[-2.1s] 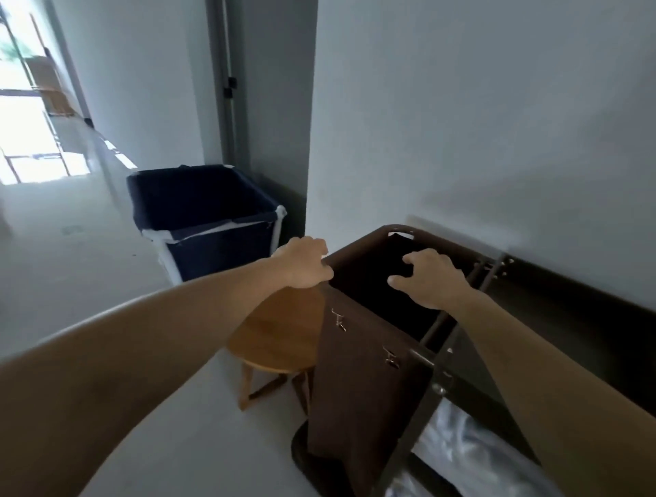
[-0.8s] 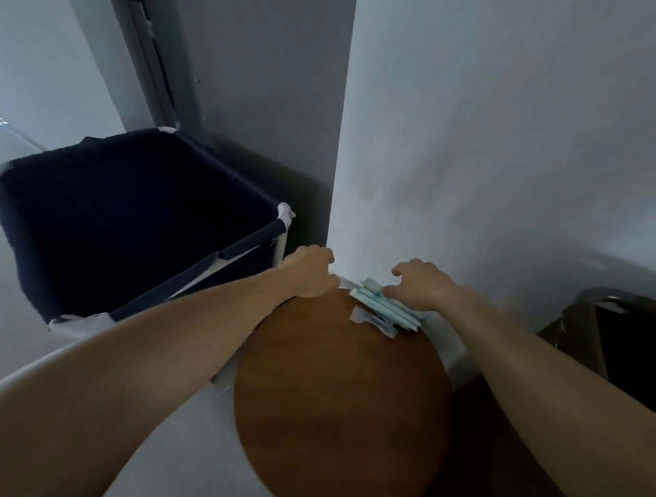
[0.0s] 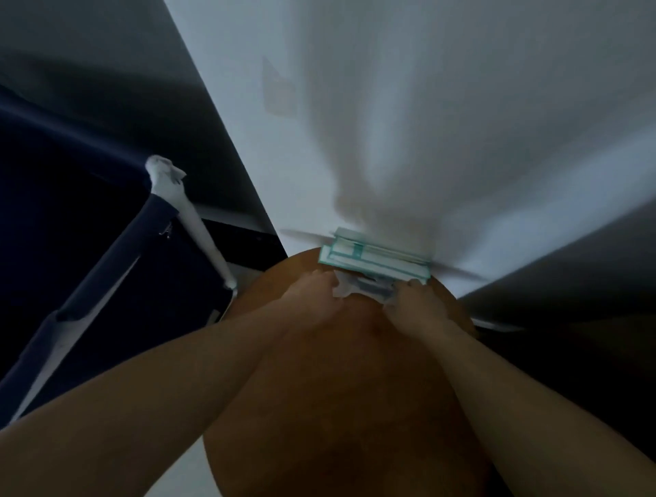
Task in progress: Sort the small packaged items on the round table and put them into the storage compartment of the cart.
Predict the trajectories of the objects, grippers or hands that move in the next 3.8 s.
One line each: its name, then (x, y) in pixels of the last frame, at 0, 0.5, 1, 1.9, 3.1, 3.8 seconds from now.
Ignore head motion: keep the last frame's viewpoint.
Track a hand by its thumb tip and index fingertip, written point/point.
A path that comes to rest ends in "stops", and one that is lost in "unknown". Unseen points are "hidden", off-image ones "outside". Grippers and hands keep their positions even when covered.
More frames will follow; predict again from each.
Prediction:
pair of white and teal packets: (379, 252) (372, 254) (369, 264) (364, 287) (332, 235) hidden
left hand: (345, 297)/(337, 288) (342, 296)/(338, 284) (347, 285)/(344, 278) (357, 278)/(353, 294) (301, 256)/(315, 256) unknown
right hand: (387, 305)/(393, 286) (380, 278)/(392, 260) (385, 294)/(384, 272) (390, 294)/(385, 288) (361, 261)/(367, 278) unknown

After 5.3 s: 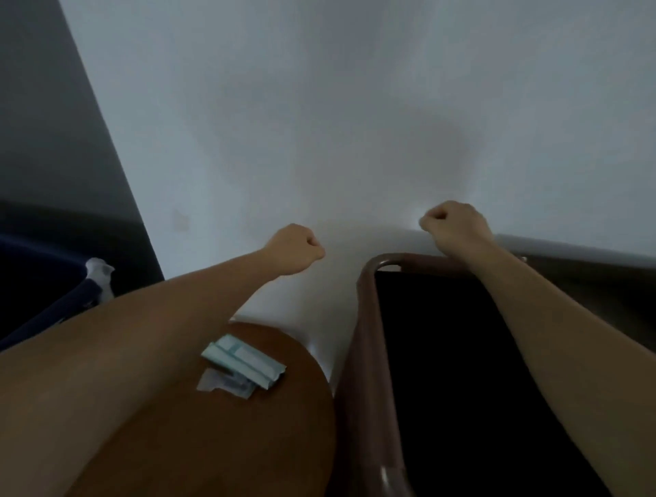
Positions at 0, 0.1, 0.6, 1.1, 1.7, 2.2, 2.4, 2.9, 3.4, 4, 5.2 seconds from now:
long teal-edged packet with label: (236, 367) (236, 367) (236, 367) (232, 364) (222, 341) (214, 355) (205, 346) (167, 297) (269, 263) outside outside
long teal-edged packet with label: (252, 357) (252, 357) (252, 357) (252, 357) (252, 357) (255, 356) (246, 342) (201, 285) (282, 262) outside outside
left hand: (319, 252)/(311, 261) (274, 257)/(268, 265) (196, 321)/(190, 332) (215, 353)/(215, 354) (226, 342)/(230, 343) (216, 351)/(218, 353) (206, 344)/(209, 344) (171, 295)/(180, 297) (282, 254)/(290, 258) outside (612, 284)/(605, 283)
right hand: (424, 223)/(423, 231) (339, 240)/(342, 248) (241, 336)/(255, 333) (248, 375)/(267, 357) (229, 345)/(237, 354) (258, 368)/(268, 366) (253, 350)/(262, 353) (208, 302)/(211, 309) (305, 279)/(303, 300) outside outside

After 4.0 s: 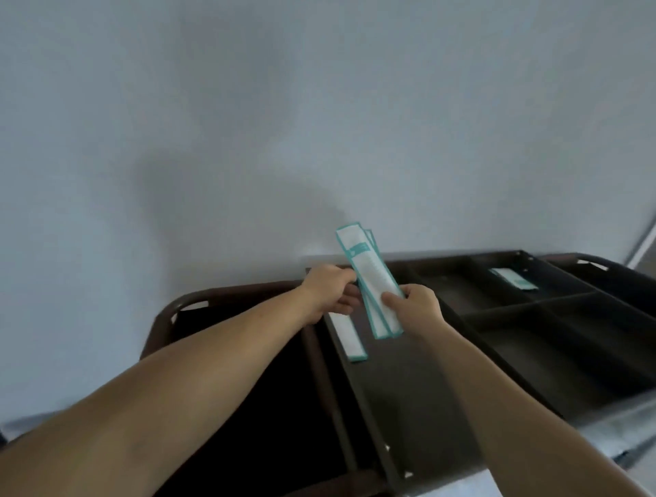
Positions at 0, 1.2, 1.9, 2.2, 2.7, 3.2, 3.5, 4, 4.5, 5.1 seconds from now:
long teal-edged packet with label: (369, 281) (407, 296) (413, 304) stops
long teal-edged packet with label: (375, 279) (404, 298) (413, 312) stops
long white teal-edged packet: (93, 459) (93, 459) (93, 459) (93, 459) (93, 459) (93, 459) (90, 455) (12, 446) outside (84, 324)
long white teal-edged packet: (77, 471) (77, 471) (77, 471) (77, 471) (77, 471) (68, 468) (76, 467) (36, 448) outside (82, 345)
left hand: (356, 277)/(360, 283) (339, 279)/(340, 279) (178, 294)/(172, 284) outside outside outside (6, 488)/(0, 494) outside outside (60, 336)/(76, 328)
right hand: (384, 297)/(387, 301) (415, 327)/(419, 310) (230, 278)/(242, 270) (15, 335)/(49, 319) outside/(31, 434) (52, 479)/(90, 447) (61, 483)/(94, 458) (10, 468)/(26, 460) outside (89, 349)/(93, 347)

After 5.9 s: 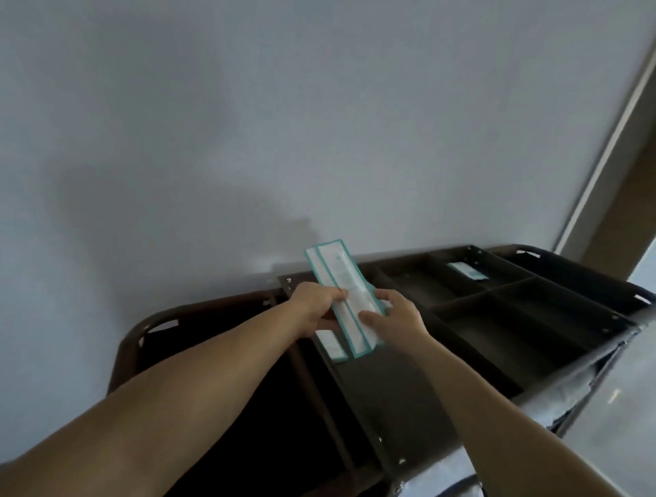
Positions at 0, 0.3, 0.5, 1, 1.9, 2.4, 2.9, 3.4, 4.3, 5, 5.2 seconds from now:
long white teal-edged packet: (335, 302) (363, 304) (362, 305) (360, 314) (368, 307) stops
long white teal-edged packet: (353, 294) (379, 298) (376, 300) (372, 307) (386, 311) stops
left hand: (347, 298)/(346, 297) (368, 304)/(368, 305) (371, 310)/(364, 311) (371, 325)/(359, 307) (295, 314)/(280, 288) outside outside outside outside outside outside
right hand: (360, 315)/(372, 294) (382, 306)/(396, 292) (380, 303)/(391, 293) (381, 318)/(377, 312) (317, 312)/(310, 295) outside outside outside outside outside outside

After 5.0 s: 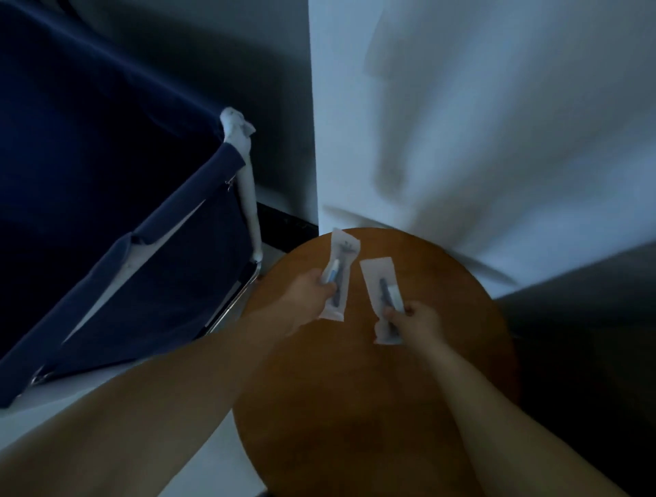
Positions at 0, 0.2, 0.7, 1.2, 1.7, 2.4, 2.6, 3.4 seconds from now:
clear razor packet: (338, 275) (363, 246) hidden hidden hidden hidden hidden hidden
clear razor packet: (384, 299) (413, 279) hidden hidden hidden hidden outside outside
left hand: (333, 281)/(333, 281) (352, 257)/(352, 263) unknown
right hand: (384, 309)/(388, 316) (416, 287)/(417, 292) unknown

